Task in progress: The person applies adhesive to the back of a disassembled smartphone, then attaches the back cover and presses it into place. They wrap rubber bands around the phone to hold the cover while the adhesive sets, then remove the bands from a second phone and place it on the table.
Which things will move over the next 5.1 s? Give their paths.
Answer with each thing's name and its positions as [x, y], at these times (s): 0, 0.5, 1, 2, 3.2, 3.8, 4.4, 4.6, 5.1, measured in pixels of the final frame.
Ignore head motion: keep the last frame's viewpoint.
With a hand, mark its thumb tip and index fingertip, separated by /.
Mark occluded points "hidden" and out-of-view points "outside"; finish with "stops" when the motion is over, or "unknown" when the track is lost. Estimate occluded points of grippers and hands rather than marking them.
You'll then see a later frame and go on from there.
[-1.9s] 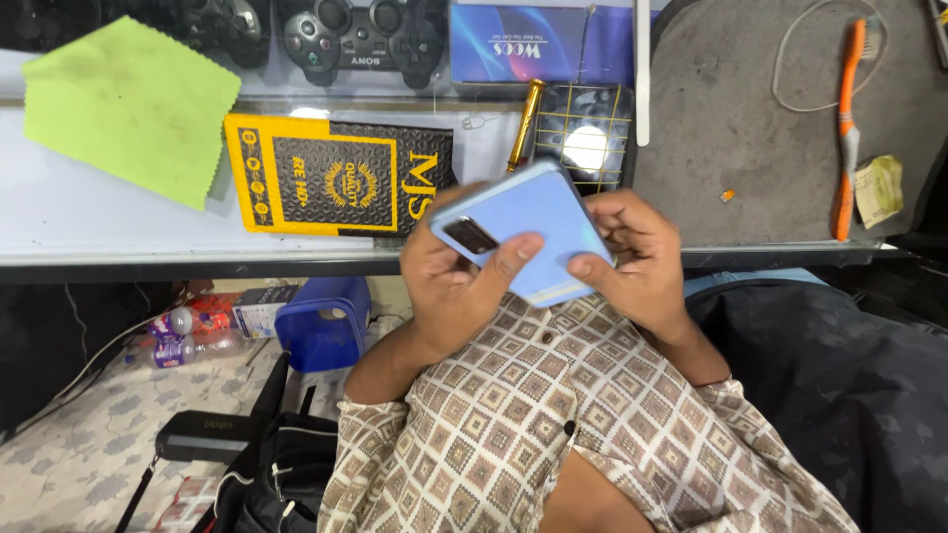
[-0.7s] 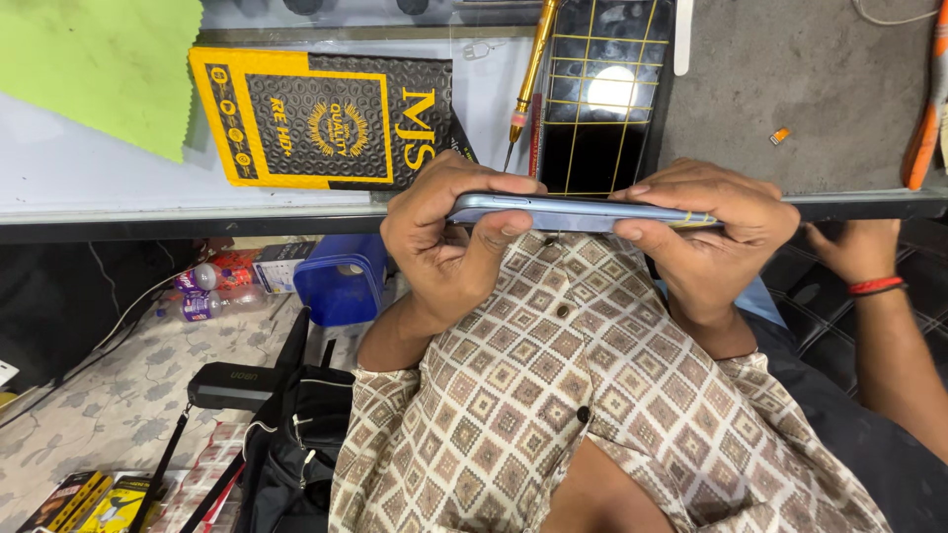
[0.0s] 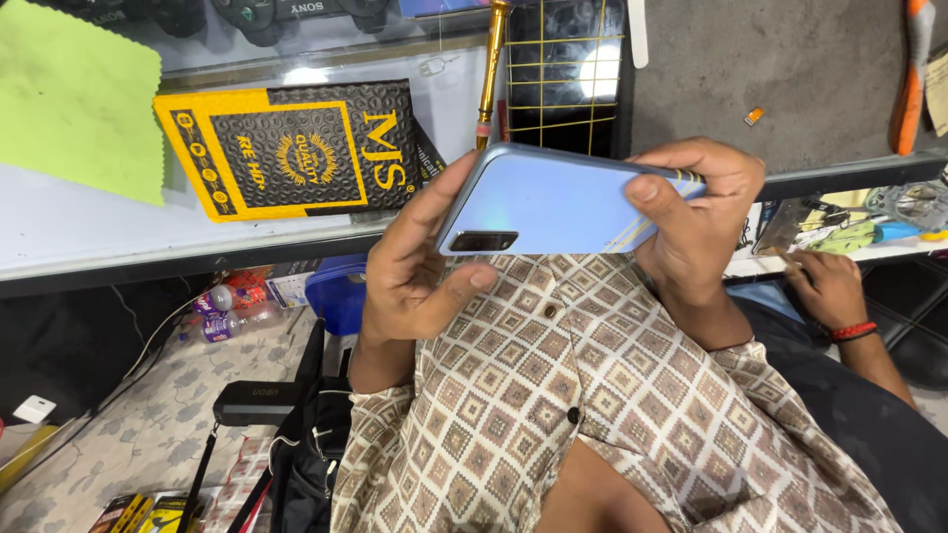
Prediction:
light blue smartphone: [563, 204] [658, 132] [740, 62] outside stops
black-screened smartphone: [563, 77] [563, 77] [563, 77] [532, 107] [511, 104] [585, 98] [621, 119] [621, 116] [602, 100]
yellow rubber band: hidden hidden [562, 194] [541, 194] [518, 231] [519, 204] [518, 219] [520, 220] [518, 205]
yellow rubber band: hidden hidden [556, 118] [546, 120] [541, 126] [591, 124] [588, 161] [582, 159] [578, 143]
left hand: [497, 263]/[462, 160] [531, 208]/[502, 122] [527, 211]/[514, 202] [518, 230]/[496, 185] [508, 259]/[483, 203] [494, 229]/[506, 206] [493, 231]/[497, 213] [489, 232]/[501, 216] [497, 232]/[508, 203]
right hand: [634, 184]/[640, 173] [703, 166]/[703, 137] [781, 48]/[800, 32] [585, 206]/[599, 149] [629, 186]/[652, 107] [580, 164]/[596, 132] [549, 182]/[554, 158] [551, 185]/[553, 166] [547, 169]/[551, 160]

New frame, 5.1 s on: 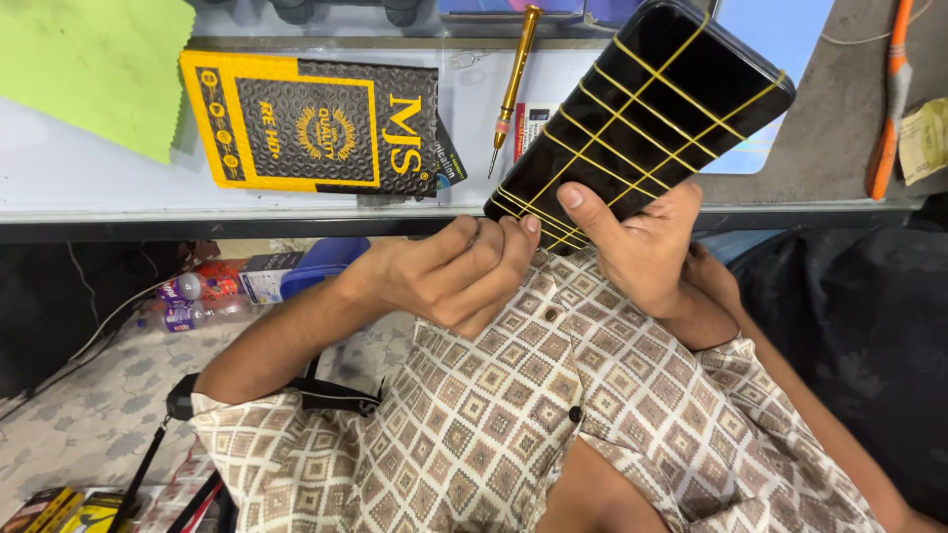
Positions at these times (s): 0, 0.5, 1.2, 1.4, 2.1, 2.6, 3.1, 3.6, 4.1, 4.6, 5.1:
light blue smartphone: [773, 37] [773, 37] [773, 37] [773, 37] [773, 37] [773, 37] [773, 37] [838, 38] [667, 158] [577, 166] [578, 193]
black-screened smartphone: [640, 126] [654, 125] [658, 114] [659, 112] [578, 87] [433, 75] [390, 90] stops
yellow rubber band: [539, 219] [551, 214] [567, 228] [568, 251] [426, 267] [351, 218] [426, 243] [513, 243] [542, 161] [534, 181] [580, 203]
yellow rubber band: [604, 164] [639, 143] [656, 133] [663, 121] [571, 108] [431, 73] [389, 96] stops
left hand: [513, 244]/[527, 216] [513, 261]/[492, 231] [534, 276]/[524, 256] [530, 253]/[519, 249] [412, 258]/[408, 256] [354, 234]/[329, 217] [448, 246]/[428, 241] [532, 257]/[516, 230] [578, 187]/[567, 100] [554, 196]/[559, 149] [591, 233]/[583, 197]
right hand: [567, 187]/[570, 177] [611, 175]/[618, 141] [639, 164]/[642, 142] [656, 156]/[650, 132] [566, 155]/[589, 86] [503, 189]/[508, 76] [772, 121]/[866, 68] [730, 91]/[855, 12] [632, 208]/[698, 121] [632, 190]/[627, 140] [640, 207]/[634, 180]

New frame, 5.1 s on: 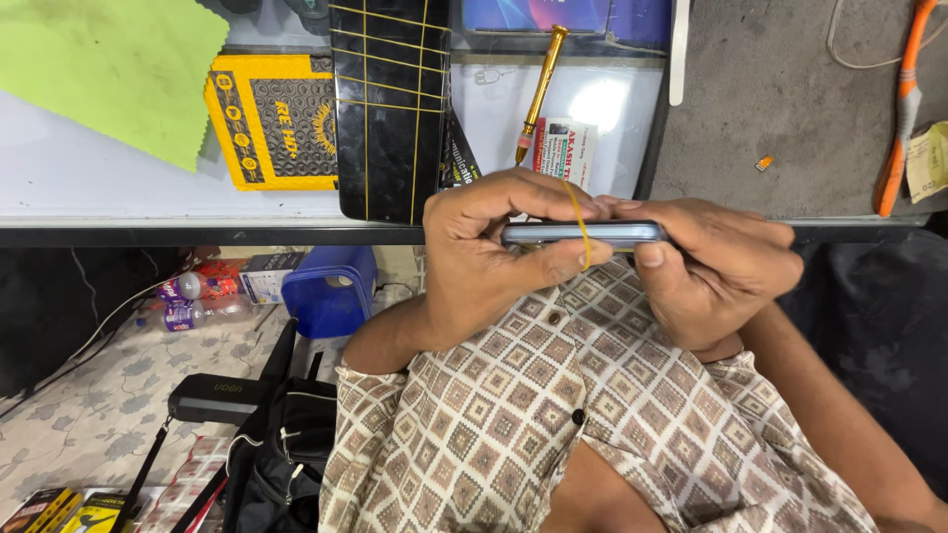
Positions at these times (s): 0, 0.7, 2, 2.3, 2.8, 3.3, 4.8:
light blue smartphone: [584, 234] [585, 264] [676, 180] [664, 190] [575, 243] [646, 249] [643, 248]
yellow rubber band: [581, 222] [608, 247] [508, 259] [463, 217] [587, 246] [553, 322] [613, 249]
left hand: [591, 253]/[584, 217] [620, 285]/[613, 237] [265, 399]/[327, 388] [341, 266]/[338, 148] [602, 284]/[582, 200] [514, 414]/[547, 352] [648, 331]/[653, 98]
right hand: [640, 228]/[634, 200] [634, 257]/[640, 222] [733, 170]/[689, 164] [716, 190]/[679, 169] [584, 248]/[596, 212] [682, 221]/[668, 197] [668, 225]/[674, 196]

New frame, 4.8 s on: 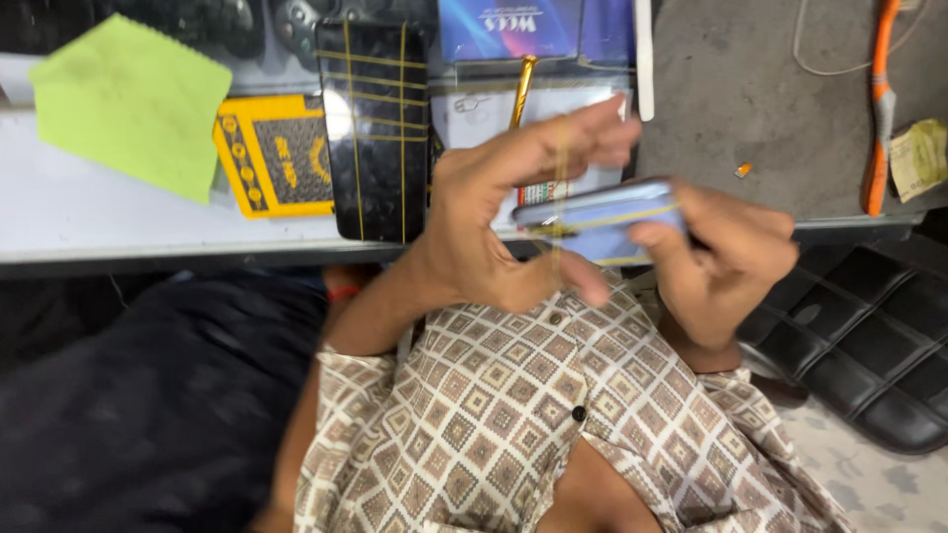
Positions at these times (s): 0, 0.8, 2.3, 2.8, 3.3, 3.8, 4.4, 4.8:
light blue smartphone: [604, 224] [615, 268] [685, 203] [698, 157] [763, 109] [733, 114] stops
black-screened smartphone: [375, 130] [375, 130] [375, 130] [335, 145] [343, 143] [451, 146] [508, 145] [503, 144]
yellow rubber band: [560, 215] [608, 256] [664, 287] [654, 258] [721, 208] stops
yellow rubber band: [376, 138] [376, 138] [376, 138] [330, 118] [341, 122] [435, 174] [510, 183] [477, 184]
left hand: [611, 299]/[600, 88] [559, 296]/[595, 347] [624, 282]/[630, 212] [418, 178]/[335, 149] [421, 181]/[303, 149] [490, 259]/[400, 165] [487, 203]/[493, 170] [492, 207]/[496, 173]
right hand: [641, 211]/[649, 185] [628, 241]/[619, 215] [694, 239]/[685, 201] [711, 175]/[704, 146] [754, 120]/[816, 78] [578, 271]/[594, 146] [560, 198]/[578, 146] [543, 207]/[560, 166]

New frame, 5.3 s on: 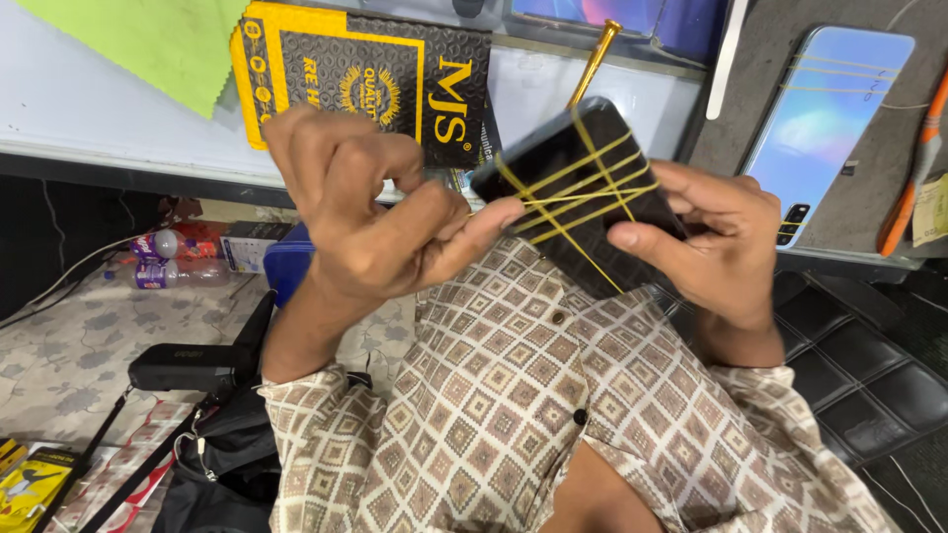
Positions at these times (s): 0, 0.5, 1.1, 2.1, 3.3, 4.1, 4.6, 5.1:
light blue smartphone: [822, 133] [822, 133] [822, 133] [822, 133] [703, 223] [650, 216] [754, 168] [632, 196]
black-screened smartphone: [585, 195] [591, 226] [561, 127] [487, 72] stops
yellow rubber band: [555, 200] [380, 195] [219, 190] [421, 191] [664, 187] [641, 242] [609, 274] [579, 183]
left hand: [530, 215]/[441, 217] [482, 170]/[436, 189] [190, 219]/[229, 202] [421, 211]/[431, 169] [658, 206]/[668, 169] [598, 279]/[604, 202] [463, 282]/[473, 265] [595, 188]/[591, 23]
right hand: [615, 222]/[625, 159] [632, 240]/[628, 176] [585, 170]/[615, 83] [796, 181]/[891, 144] [651, 240]/[710, 192] [647, 239]/[679, 202] [742, 191]/[753, 140] [635, 216]/[651, 183]

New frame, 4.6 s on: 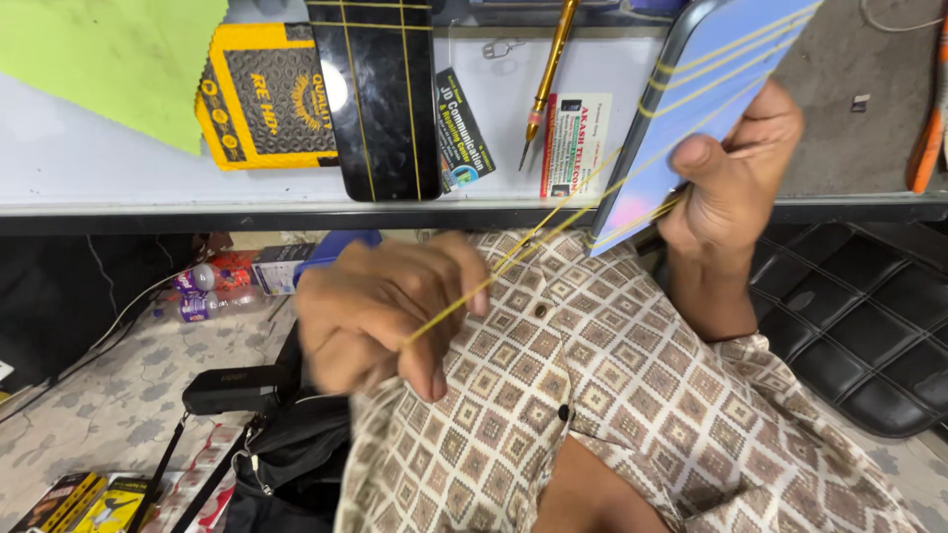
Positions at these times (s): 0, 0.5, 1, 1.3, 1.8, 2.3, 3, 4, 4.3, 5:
light blue smartphone: [696, 118] [566, 170] [601, 208] [581, 187] [567, 133] [616, 98] [605, 81] [593, 228] [533, 228] [799, 85]
yellow rubber band: [511, 259] [450, 170] [565, 164] [564, 179] [564, 204] [546, 238] [475, 177] [536, 223] [548, 232] [807, 66]
left hand: [377, 287]/[384, 268] [469, 174]/[452, 3] [541, 187]/[549, 158] [541, 169]/[514, 165] [498, 266]/[468, 251] [443, 394]/[495, 351] [451, 238]/[381, 87] [530, 205]/[537, 181] [562, 322]/[620, 319] [435, 121]/[304, 64]
right hand: [687, 146]/[698, 88] [581, 191]/[593, 154] [569, 212]/[579, 178] [564, 182]/[577, 165] [619, 149]/[626, 124] [657, 106]/[613, 96] [625, 124]/[616, 92] [593, 224]/[602, 218] [582, 215]/[590, 197] [827, 103]/[861, 84]

